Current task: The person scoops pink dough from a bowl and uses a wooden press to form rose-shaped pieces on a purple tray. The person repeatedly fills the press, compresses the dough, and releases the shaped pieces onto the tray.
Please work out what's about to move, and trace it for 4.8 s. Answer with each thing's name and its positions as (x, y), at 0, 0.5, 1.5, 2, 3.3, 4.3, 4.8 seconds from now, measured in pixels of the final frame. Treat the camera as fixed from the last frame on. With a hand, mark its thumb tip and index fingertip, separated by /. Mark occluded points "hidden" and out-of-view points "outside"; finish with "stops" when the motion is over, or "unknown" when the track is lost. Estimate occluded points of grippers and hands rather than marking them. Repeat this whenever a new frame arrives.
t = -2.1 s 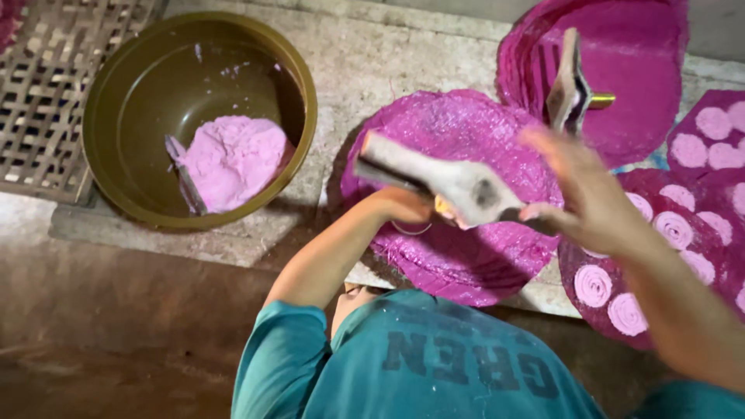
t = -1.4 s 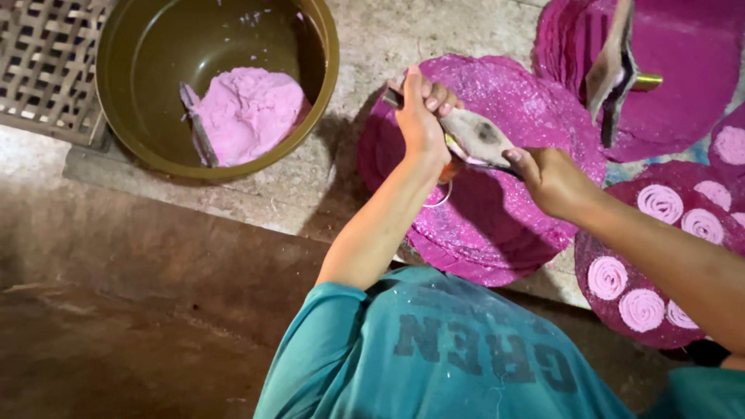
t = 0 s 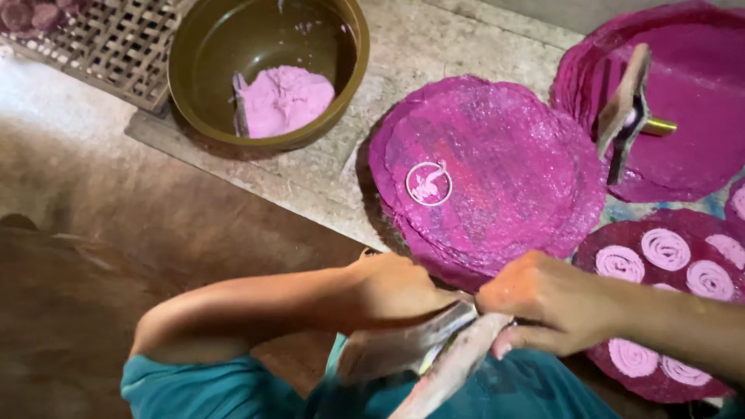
wooden press half with brass nozzle: (413, 343) (361, 206) (296, 78) (267, 111) (13, 0) outside (145, 87)
wooden press half with plunger: (460, 358) (428, 188) (322, 21) (278, 54) outside outside (142, 21)
thin white ring: (428, 184) (428, 184) (408, 181) (416, 201) (343, 160) stops
dough-smeared metal knife: (241, 108) (241, 108) (241, 108) (241, 108) hidden hidden (218, 99)
left hand: (431, 324)/(439, 309) (356, 232)/(381, 225) (293, 107)/(338, 86) (274, 133)/(305, 107) (25, 18)/outside (13, 13)/outside (174, 81)/(173, 74)
right hand: (500, 354)/(510, 319) (478, 164)/(471, 160) (410, 193)/(405, 178) (433, 188)/(427, 179) (149, 101)/(95, 63) (164, 111)/(115, 78) (225, 121)/(241, 110)

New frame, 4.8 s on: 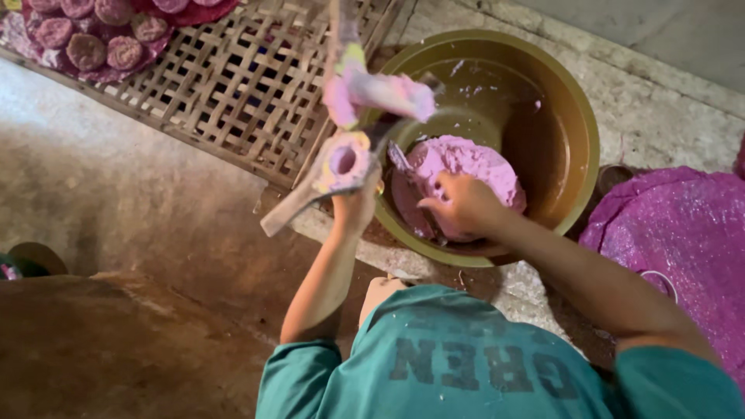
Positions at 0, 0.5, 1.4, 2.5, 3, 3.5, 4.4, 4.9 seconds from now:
wooden press half with brass nozzle: (343, 163) (370, 168) (429, 199) (408, 190) (398, 188) (374, 164) (448, 174) (624, 295)
wooden press half with plunger: (352, 87) (387, 105) (484, 156) (469, 138) (456, 131) (407, 72) (498, 96) outside
dough-smeared metal knife: (410, 172) (435, 177) (490, 188) hidden (450, 189) (432, 169) (413, 188) (405, 196)
left hand: (378, 159)/(376, 149) (397, 159)/(378, 130) (451, 195)/(451, 166) (439, 196)/(440, 178) (427, 190)/(429, 171) (391, 137)/(371, 104) (443, 194)/(452, 181) (630, 327)/(657, 297)
right hand: (425, 202)/(440, 189) (444, 171)/(444, 169) (519, 208)/(509, 200) (479, 215)/(477, 205) (488, 211)/(492, 203) (449, 205)/(441, 171) (534, 181)/(508, 145) outside

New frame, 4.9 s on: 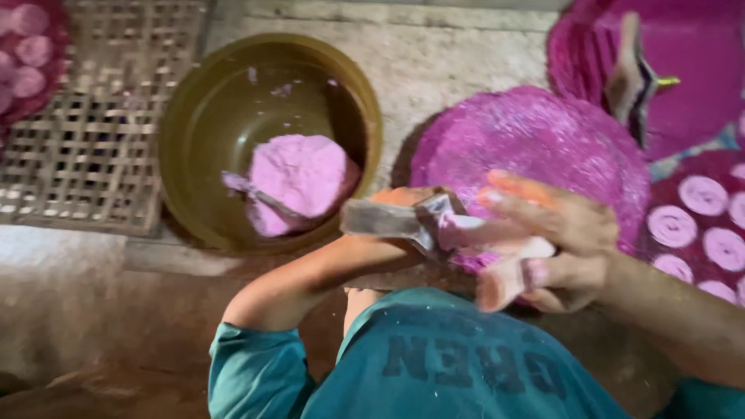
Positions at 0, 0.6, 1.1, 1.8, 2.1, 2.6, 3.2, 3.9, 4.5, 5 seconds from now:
wooden press half with brass nozzle: (431, 225) (531, 170) (631, 167) (499, 203) (491, 202) (498, 202) (504, 200) (510, 203) (466, 174) (529, 207)
wooden press half with plunger: (512, 254) (591, 186) (693, 196) (548, 178) (529, 182) (541, 179) (551, 178) (554, 175) (500, 148) (573, 185)
thin white ring: (488, 224) (488, 224) (402, 106) (413, 102) stops
left hand: (444, 253)/(457, 215) (491, 196)/(480, 165) (409, 105)/(402, 109) (428, 104)/(481, 89) (422, 119)/(449, 118) (415, 115)/(445, 117) (420, 111)/(453, 115) (436, 111)/(460, 118) (389, 86)/(413, 86) (464, 113)/(487, 121)
right hand: (511, 272)/(529, 253) (590, 259)/(570, 219) (621, 258)/(603, 221) (580, 216)/(549, 246) (563, 211)/(554, 246) (578, 209)/(572, 245) (588, 206)/(578, 241) (596, 204)/(592, 245) (534, 175)/(540, 215) (615, 211)/(612, 259)

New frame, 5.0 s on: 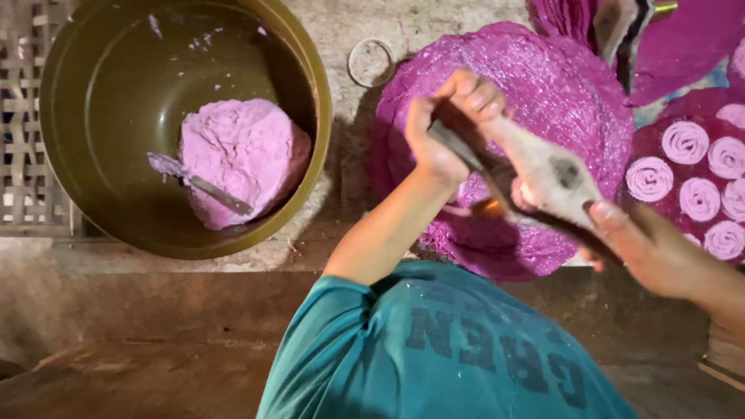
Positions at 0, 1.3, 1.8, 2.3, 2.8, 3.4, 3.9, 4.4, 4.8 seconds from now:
wooden press half with brass nozzle: (506, 200) (563, 162) (591, 178) (593, 178) (570, 166) (468, 173) (503, 176) (551, 173) (470, 197)
wooden press half with plunger: (556, 177) (616, 175) (645, 193) (645, 192) (620, 175) (502, 147) (552, 154) (610, 173) (509, 169)
round purple mesh tray: (503, 149) (503, 149) (503, 149) (503, 149) (490, 154) (521, 141) (513, 160) (483, 151) (505, 161)
left hand: (433, 91)/(461, 101) (428, 165)/(446, 156) (423, 165)/(442, 155) (425, 172)/(444, 159) (405, 165)/(383, 140) (374, 71)/(407, 89) (456, 122)/(460, 86) (394, 151)/(379, 117) (365, 97)/(427, 90)
right hand: (599, 200)/(590, 247) (640, 230)/(568, 200) (662, 250)/(582, 211) (661, 250)/(580, 207) (642, 230)/(569, 207) (535, 166)/(541, 205) (592, 183)/(566, 223) (653, 219)/(572, 212) (544, 184)/(526, 221)

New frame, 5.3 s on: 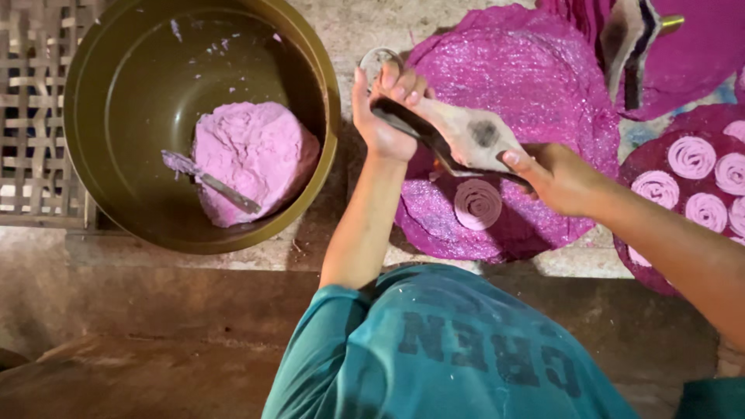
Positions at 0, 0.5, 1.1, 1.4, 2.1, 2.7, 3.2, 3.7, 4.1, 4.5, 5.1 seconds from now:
wooden press half with brass nozzle: (454, 163) (457, 152) (460, 140) (433, 174) (423, 156) (479, 145) (459, 178) (506, 171) (504, 141) (491, 136) (615, 128)
wooden press half with plunger: (480, 135) (485, 123) (488, 110) (461, 142) (443, 123) (511, 118) (506, 134) (553, 146) (541, 116) (522, 114) (659, 127)
left hand: (353, 70)/(384, 88) (346, 49)/(383, 71) (354, 35)/(384, 58) (323, 78)/(354, 98) (308, 57)/(336, 77) (393, 34)/(416, 52) (309, 13)/(352, 54) (423, 33)/(444, 55) (439, 11)/(459, 30) (443, 125)/(456, 117) (433, 135)/(433, 128)
right hand: (505, 155)/(506, 173) (518, 142)/(522, 168) (522, 128)/(528, 158) (502, 161)/(506, 190) (478, 141)/(483, 160) (542, 136)/(549, 162) (554, 164)/(562, 205) (592, 175)/(590, 215) (570, 146)/(564, 174) (555, 144)/(551, 173) (678, 180)/(605, 184)

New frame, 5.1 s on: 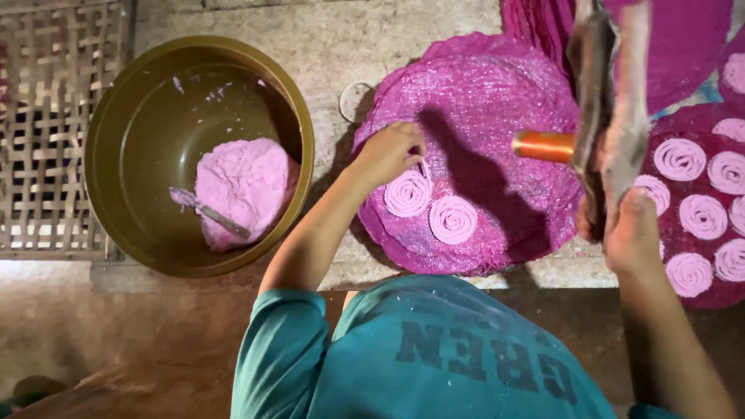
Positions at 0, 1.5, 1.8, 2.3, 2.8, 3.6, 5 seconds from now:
wooden press half with brass nozzle: (584, 145) (627, 195) (579, 160) (216, 318) (78, 240) (128, 238) (87, 250)
wooden press half with plunger: (626, 142) (664, 194) (620, 150) (275, 323) (249, 220) (122, 157) (118, 166)
dough-smeared metal knife: (213, 214) (213, 214) (213, 214) (213, 214) (219, 192) (229, 153) (132, 126)
left hand: (420, 163)/(419, 156) (257, 151)/(253, 125) (253, 164)/(225, 121) (231, 327)/(236, 264) (116, 263)/(142, 243) (160, 243)/(154, 228) (111, 278)/(133, 248)
right hand: (648, 192)/(586, 201) (671, 249)/(605, 233) (599, 222)/(557, 217) (277, 292)/(257, 257) (269, 210)/(250, 187) (274, 140)/(274, 141) (235, 114)/(196, 91)

